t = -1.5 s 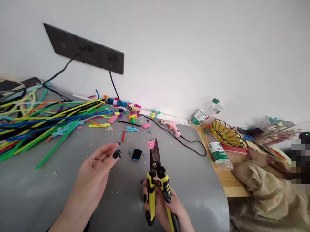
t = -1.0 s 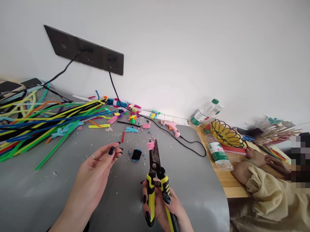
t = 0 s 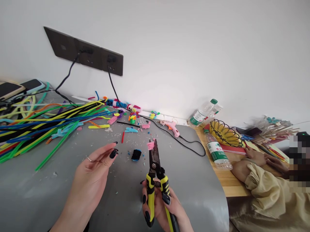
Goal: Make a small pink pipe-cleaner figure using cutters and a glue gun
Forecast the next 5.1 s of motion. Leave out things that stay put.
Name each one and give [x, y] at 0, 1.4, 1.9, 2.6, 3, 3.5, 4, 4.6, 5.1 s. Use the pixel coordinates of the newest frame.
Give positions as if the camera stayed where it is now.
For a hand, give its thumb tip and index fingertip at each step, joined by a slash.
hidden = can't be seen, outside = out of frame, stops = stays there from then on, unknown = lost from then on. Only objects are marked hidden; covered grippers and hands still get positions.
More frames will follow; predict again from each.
yellow and black wire cutters: [157, 177] [154, 175] [147, 180] [145, 182] [145, 182] [148, 182] [167, 156] [169, 158] [169, 158]
folded pink pipe-cleaner piece: [151, 146] [148, 144] [139, 147] [136, 149] [135, 149] [134, 149] [130, 149] [143, 163] [141, 164]
left hand: [120, 153]/[111, 147] [117, 144]/[118, 154] [128, 153]/[128, 148] [126, 154]/[133, 152] [127, 153]/[131, 148] [125, 152]/[126, 151] [124, 149]/[122, 148] [139, 161]/[138, 163] [141, 165]/[140, 162]
right hand: [165, 196]/[144, 181] [158, 194]/[141, 181] [142, 199]/[138, 179] [136, 207]/[134, 182] [136, 204]/[134, 183] [142, 203]/[138, 184] [169, 167]/[172, 152] [141, 163]/[141, 163] [145, 158]/[147, 164]

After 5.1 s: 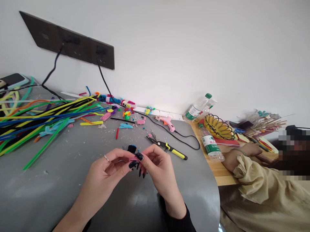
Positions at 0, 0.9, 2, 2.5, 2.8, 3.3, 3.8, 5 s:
folded pink pipe-cleaner piece: [135, 159] [134, 161] [135, 168] [132, 167] [133, 170] [134, 170] [136, 167] [138, 174]
left hand: [134, 160]/[134, 157] [133, 160]/[134, 157] [127, 164]/[133, 176] [126, 167]/[135, 169] [127, 164]/[132, 175] [126, 164]/[133, 175] [129, 160]/[133, 171] [131, 168]/[136, 183]
right hand: [138, 153]/[141, 159] [136, 158]/[137, 165] [138, 168]/[140, 180] [137, 164]/[144, 182] [136, 161]/[141, 181] [137, 170]/[137, 182] [141, 164]/[145, 180] [140, 165]/[149, 184]

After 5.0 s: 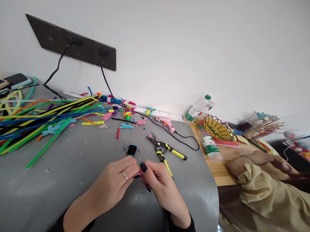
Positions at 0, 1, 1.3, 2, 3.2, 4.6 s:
left hand: [132, 168]/[136, 182] [133, 164]/[128, 182] [135, 163]/[129, 182] [131, 162]/[127, 177] [129, 171]/[125, 189] [133, 163]/[132, 178]
right hand: [141, 165]/[149, 184] [138, 166]/[143, 181] [140, 166]/[147, 182] [137, 162]/[141, 180] [137, 168]/[135, 189] [138, 162]/[138, 183]

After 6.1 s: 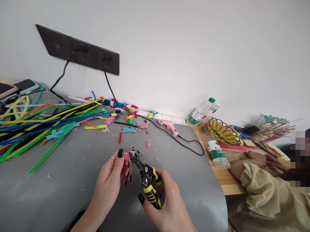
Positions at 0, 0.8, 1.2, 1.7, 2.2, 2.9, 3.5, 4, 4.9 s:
yellow and black wire cutters: [150, 179] [149, 179] [149, 179] [154, 178] [153, 179] [155, 178] [173, 154] [178, 149] [178, 149]
folded pink pipe-cleaner piece: [128, 155] [130, 157] [129, 157] [131, 154] [134, 153] [134, 153] [133, 161] [139, 170] [146, 152]
left hand: [127, 150]/[126, 168] [131, 151]/[127, 170] [131, 151]/[128, 170] [131, 150]/[130, 168] [133, 153]/[133, 154] [134, 154]/[134, 156] [131, 161]/[136, 160] [136, 168]/[143, 164] [106, 117]/[109, 121]
right hand: [148, 197]/[148, 182] [145, 197]/[146, 185] [148, 197]/[148, 188] [149, 194]/[149, 183] [153, 196]/[151, 178] [151, 191]/[152, 186] [173, 159]/[178, 149] [145, 172]/[140, 172] [151, 152]/[151, 152]

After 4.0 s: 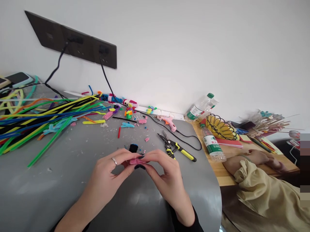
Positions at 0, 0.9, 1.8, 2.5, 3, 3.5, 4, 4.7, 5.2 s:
folded pink pipe-cleaner piece: [138, 162] [144, 145] [140, 122] [142, 130] stops
left hand: [135, 161]/[141, 157] [104, 111]/[106, 115] [134, 111]/[138, 112] [138, 120]/[145, 121] [141, 123]/[147, 122] [135, 118]/[145, 117] [136, 121]/[144, 126] [139, 118]/[142, 116] [138, 116]/[139, 120]
right hand: [143, 164]/[138, 164] [149, 145]/[149, 145] [145, 121]/[143, 122] [146, 119]/[142, 117] [146, 119]/[144, 123] [151, 116]/[147, 115] [148, 118]/[143, 116] [146, 117]/[143, 118] [142, 121]/[143, 127]

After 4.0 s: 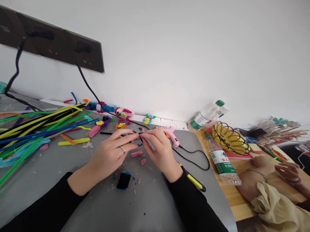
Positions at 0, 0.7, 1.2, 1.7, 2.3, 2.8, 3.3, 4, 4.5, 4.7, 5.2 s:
left hand: [128, 142]/[139, 148] [132, 140]/[136, 135] [131, 137]/[133, 140] [133, 142]/[136, 142] [134, 144]/[137, 143] [131, 143]/[133, 145] [133, 145]/[140, 144] [133, 147]/[139, 150] [132, 144]/[139, 144] [133, 147]/[140, 147] [130, 139]/[136, 138]
right hand: [144, 139]/[138, 137] [141, 138]/[138, 138] [136, 143]/[137, 149] [139, 142]/[140, 147] [138, 142]/[142, 147] [138, 144]/[141, 149] [139, 145]/[145, 149] [139, 150]/[145, 151] [138, 148]/[144, 150] [138, 147]/[145, 149] [136, 144]/[144, 148]

